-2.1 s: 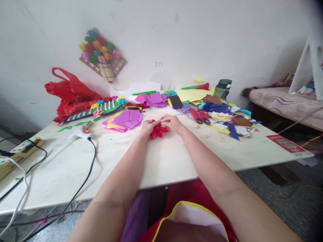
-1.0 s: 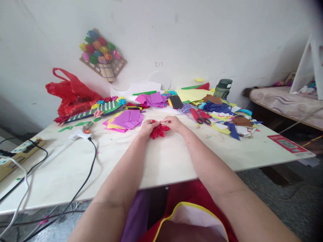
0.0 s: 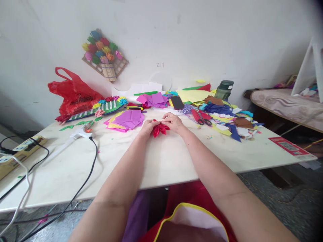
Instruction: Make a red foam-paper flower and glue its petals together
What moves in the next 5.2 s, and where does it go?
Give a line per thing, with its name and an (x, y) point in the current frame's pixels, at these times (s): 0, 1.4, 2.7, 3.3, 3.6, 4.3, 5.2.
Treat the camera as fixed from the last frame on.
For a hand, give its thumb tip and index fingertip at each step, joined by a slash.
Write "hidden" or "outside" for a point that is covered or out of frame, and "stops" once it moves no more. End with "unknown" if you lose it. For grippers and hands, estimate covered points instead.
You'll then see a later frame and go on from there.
left hand: (162, 122)/(159, 125) (154, 112)/(157, 123) (156, 122)/(158, 123) (157, 123)/(159, 124) (155, 123)/(159, 123) (151, 120)/(161, 121) (158, 126)/(163, 121)

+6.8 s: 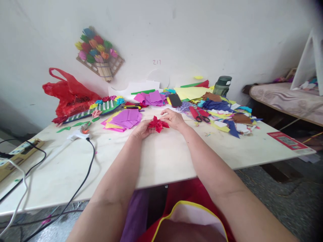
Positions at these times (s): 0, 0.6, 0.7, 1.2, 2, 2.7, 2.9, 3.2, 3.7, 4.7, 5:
thin wooden stick: (167, 120) (170, 117) (171, 114) (173, 114) (171, 116) (169, 116) (168, 118) (168, 118) (166, 119) hidden hidden
right hand: (161, 120)/(159, 121) (168, 111)/(166, 113) (168, 113)/(167, 117) (166, 117)/(166, 119) (165, 119)/(166, 121) (162, 118)/(162, 119) (161, 120)/(160, 120) (165, 121)/(159, 121) (165, 120)/(160, 120) (163, 120)/(159, 122) (163, 121)/(159, 122)

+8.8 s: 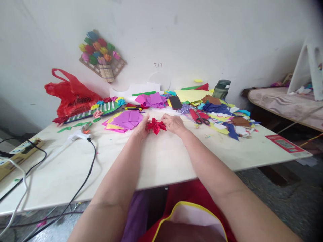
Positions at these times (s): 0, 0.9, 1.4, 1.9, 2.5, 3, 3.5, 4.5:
left hand: (153, 115)/(155, 122) (158, 123)/(157, 121) stops

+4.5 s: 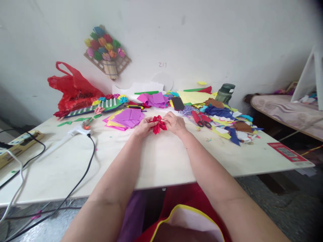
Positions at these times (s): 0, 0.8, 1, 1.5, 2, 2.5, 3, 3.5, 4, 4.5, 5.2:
red foam-paper flower: (158, 124) (158, 124) (157, 123) (154, 121) (150, 118) (86, 123) (51, 129) (31, 122) (115, 109) (140, 120) (133, 113)
thin wooden stick: (165, 120) (164, 121) (166, 120) (172, 119) (182, 127) (189, 131) stops
white hot glue gun: (79, 131) (79, 131) (79, 131) (79, 131) (79, 131) hidden hidden (84, 121) (143, 90) (163, 108) (154, 114)
left hand: (159, 123)/(158, 120) (159, 123)/(158, 120) (157, 122)/(157, 119) (154, 120)/(153, 118) (151, 115)/(148, 115) (84, 118)/(82, 120) (44, 127)/(44, 130) (23, 121)/(21, 125) (110, 107)/(111, 109) (140, 115)/(138, 116) (131, 113)/(131, 113)
right hand: (165, 121)/(161, 119) (164, 121)/(163, 121) (165, 120)/(164, 121) (171, 119)/(170, 120) (173, 123)/(172, 124) (114, 132)/(113, 133) (81, 138)/(81, 129) (84, 122)/(88, 117) (137, 95)/(141, 96) (159, 113)/(162, 113) (151, 121)/(152, 118)

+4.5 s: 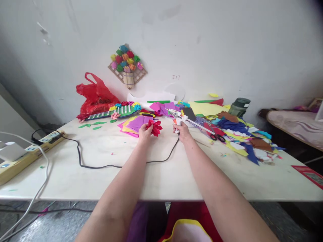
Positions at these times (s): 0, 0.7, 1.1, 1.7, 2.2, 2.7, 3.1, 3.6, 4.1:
red foam-paper flower: (154, 128) (149, 121) (150, 122) (118, 119) (127, 117) (156, 126) (148, 124) (152, 126) (153, 127)
white hot glue gun: (178, 119) (170, 124) (169, 124) (170, 123) (171, 123) (186, 118) (181, 119) (179, 123) (175, 124)
left hand: (155, 123)/(152, 124) (147, 121)/(147, 121) (148, 122)/(148, 120) (117, 119)/(115, 120) (127, 117)/(125, 117) (157, 122)/(154, 123) (149, 121)/(146, 123) (152, 123)/(150, 124) (154, 124)/(152, 124)
right hand: (173, 123)/(175, 123) (165, 130)/(166, 127) (164, 131)/(164, 129) (166, 130)/(165, 125) (167, 129)/(166, 125) (178, 120)/(180, 122) (174, 122)/(176, 123) (173, 127)/(174, 129) (167, 129)/(171, 131)

